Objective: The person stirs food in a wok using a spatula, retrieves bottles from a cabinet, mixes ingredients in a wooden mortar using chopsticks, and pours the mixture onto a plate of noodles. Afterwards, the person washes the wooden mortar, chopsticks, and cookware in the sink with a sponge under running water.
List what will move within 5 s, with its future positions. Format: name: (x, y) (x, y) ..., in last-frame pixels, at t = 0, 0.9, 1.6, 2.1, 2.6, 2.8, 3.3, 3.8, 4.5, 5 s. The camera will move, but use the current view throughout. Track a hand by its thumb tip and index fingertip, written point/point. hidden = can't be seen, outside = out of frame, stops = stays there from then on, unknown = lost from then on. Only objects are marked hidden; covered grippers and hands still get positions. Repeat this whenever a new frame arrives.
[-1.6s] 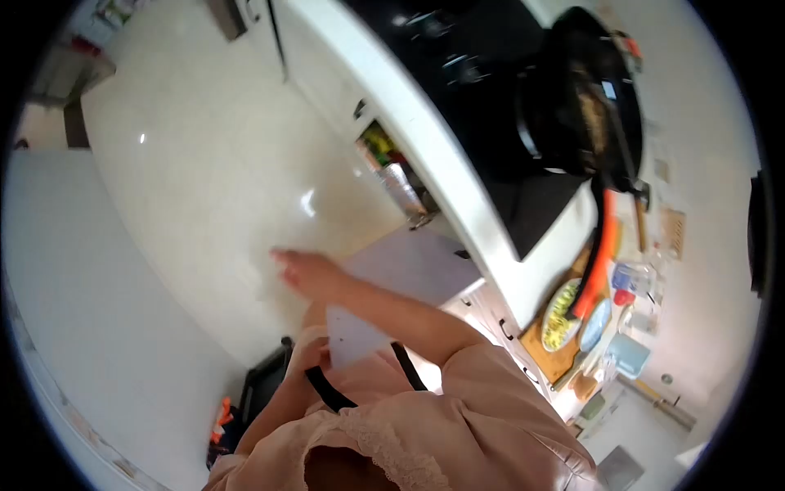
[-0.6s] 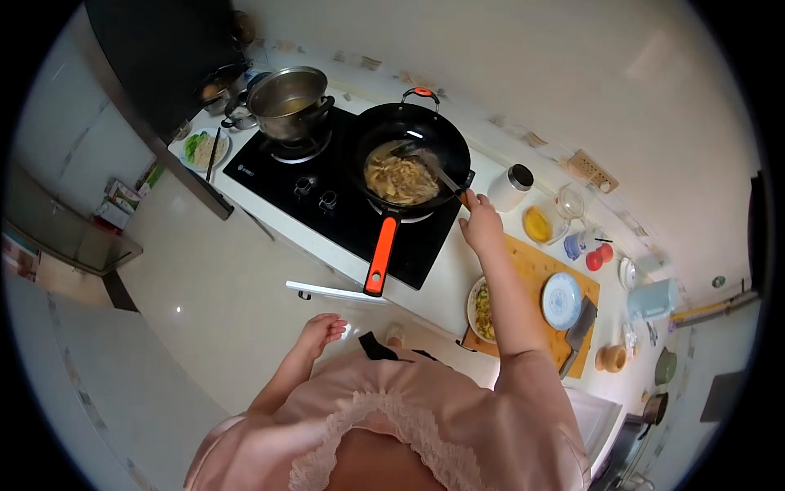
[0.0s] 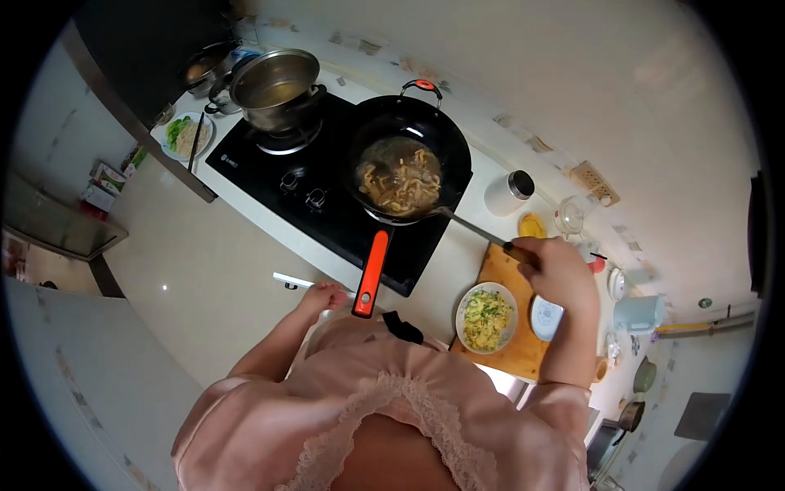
metal spatula with wooden handle: (473, 228) (408, 199) (429, 218) (434, 208) (448, 209) (454, 197) (449, 219) (435, 173) (445, 197) (446, 197)
left hand: (337, 286)/(340, 288) (339, 285)/(342, 285) (341, 253)/(343, 254) unknown
right hand: (527, 268)/(520, 243) (437, 234)/(430, 226) (463, 257)/(460, 239) (454, 249)/(459, 228) (467, 244)/(472, 228) (475, 246)/(479, 226) (480, 264)/(479, 243) (445, 211)/(448, 192) (476, 246)/(468, 224) (471, 249)/(463, 224)

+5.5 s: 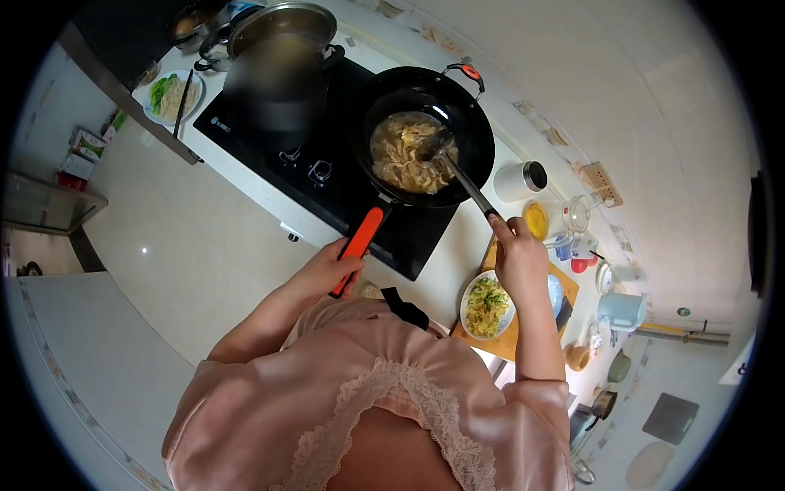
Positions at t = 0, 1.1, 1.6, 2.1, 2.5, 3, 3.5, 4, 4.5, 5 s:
metal spatula with wooden handle: (467, 185) (470, 180) (470, 194) (469, 218) (491, 189) (457, 189) (454, 200) stops
black wok with orange handle: (422, 137) (426, 137) (428, 138) (431, 140) (440, 150) (444, 147) (427, 139) stops
left hand: (362, 261)/(368, 255) (363, 261)/(369, 254) (364, 262)/(369, 254) (368, 263)/(374, 256) (370, 264)/(375, 257) (359, 234)/(375, 262) (346, 242)/(348, 267) (292, 138)/(297, 189) (409, 116)/(398, 172) (615, 296)/(589, 316)
right hand: (507, 245)/(496, 218) (511, 233)/(503, 210) (508, 245)/(503, 223) (512, 267)/(509, 244) (517, 256)/(521, 237) (480, 253)/(494, 237) (528, 296)/(534, 286) unknown

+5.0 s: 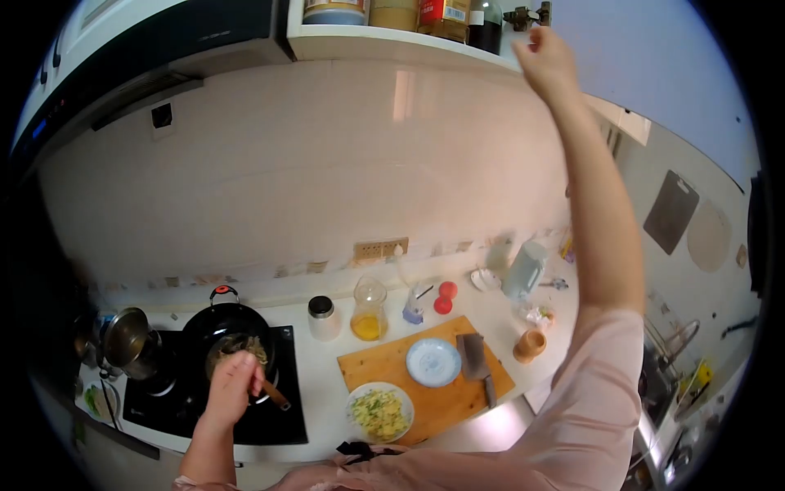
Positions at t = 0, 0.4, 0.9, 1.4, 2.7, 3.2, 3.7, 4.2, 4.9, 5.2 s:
small dark bottle with yellow cap: (486, 25) (486, 20) (486, 14) (522, 41) (539, 364) (564, 345) stops
left hand: (248, 354)/(258, 379) (363, 379)/(374, 400) (327, 390)/(341, 408) (349, 329)/(350, 312) (528, 334)/(522, 324) (487, 391)/(481, 387) (484, 392)/(481, 389) (481, 391)/(478, 389) (495, 380)/(492, 378) (525, 353)/(517, 345)
right hand: (515, 38)/(531, 31) (465, 32)/(488, 29) (466, 22)/(488, 22) (494, 36)/(509, 34) (540, 381)/(543, 355) (568, 358)/(572, 338) (566, 354)/(569, 334) (566, 352)/(568, 332) (566, 350)/(569, 332) (559, 350)/(559, 336)

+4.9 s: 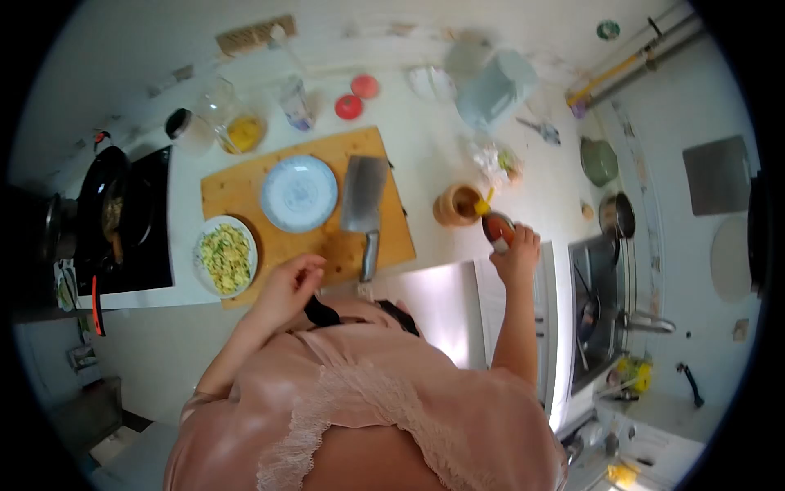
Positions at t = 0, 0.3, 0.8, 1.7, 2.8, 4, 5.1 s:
small dark bottle with yellow cap: (497, 228) (487, 246) (208, 250) hidden hidden hidden hidden
left hand: (319, 274)/(322, 266) (370, 255)/(368, 230) (178, 204)/(159, 158) (140, 313)/(141, 289) (156, 296)/(162, 279) (159, 295)/(164, 280) (204, 240)/(224, 202)
right hand: (500, 250)/(516, 225) (477, 254)/(492, 227) (238, 271)/(235, 203) unknown

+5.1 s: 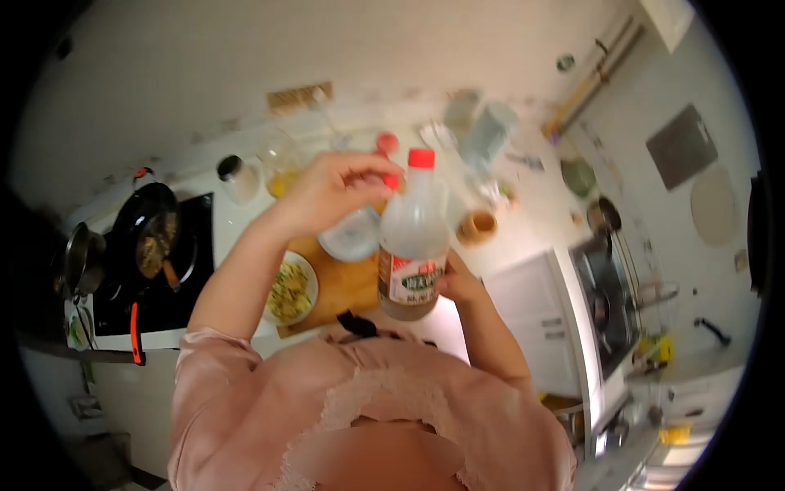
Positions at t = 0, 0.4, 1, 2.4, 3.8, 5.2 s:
translucent jug with red cap: (413, 245) (471, 253) (513, 247) (504, 245) (204, 241) hidden
left hand: (384, 197)/(397, 176) (399, 177)/(389, 176) (345, 247)/(339, 248) (343, 252)/(342, 240) (147, 232)/(145, 209) (154, 264)/(161, 256)
right hand: (431, 287)/(407, 241) (470, 276)/(473, 240) (509, 257)/(522, 243) (496, 254)/(513, 244) (210, 288)/(206, 226) unknown

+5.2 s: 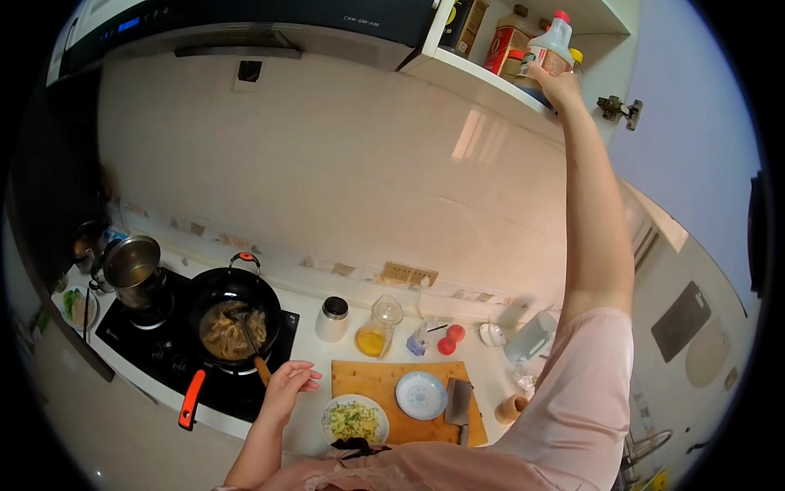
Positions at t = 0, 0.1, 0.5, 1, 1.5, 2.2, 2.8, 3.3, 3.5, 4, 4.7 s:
large soy sauce bottle with black label: (464, 25) (464, 25) (469, 28) (480, 15) (580, 107) (532, 403) (531, 415) (544, 432) stops
left hand: (304, 371)/(311, 367) (305, 372)/(311, 368) (292, 372)/(296, 368) (286, 366)/(292, 363) (378, 305)/(372, 279) (509, 374)/(524, 361) (515, 371)/(514, 366) (455, 411)/(452, 411) (456, 412)/(454, 413) (453, 415)/(451, 415) (448, 417)/(447, 417)
right hand: (529, 67)/(556, 74) (532, 59)/(569, 63) (444, 28)/(467, 32) (468, 11)/(483, 25) (613, 102)/(585, 96) (535, 425)/(519, 405) (535, 428)/(533, 411) (542, 437)/(551, 428) stops

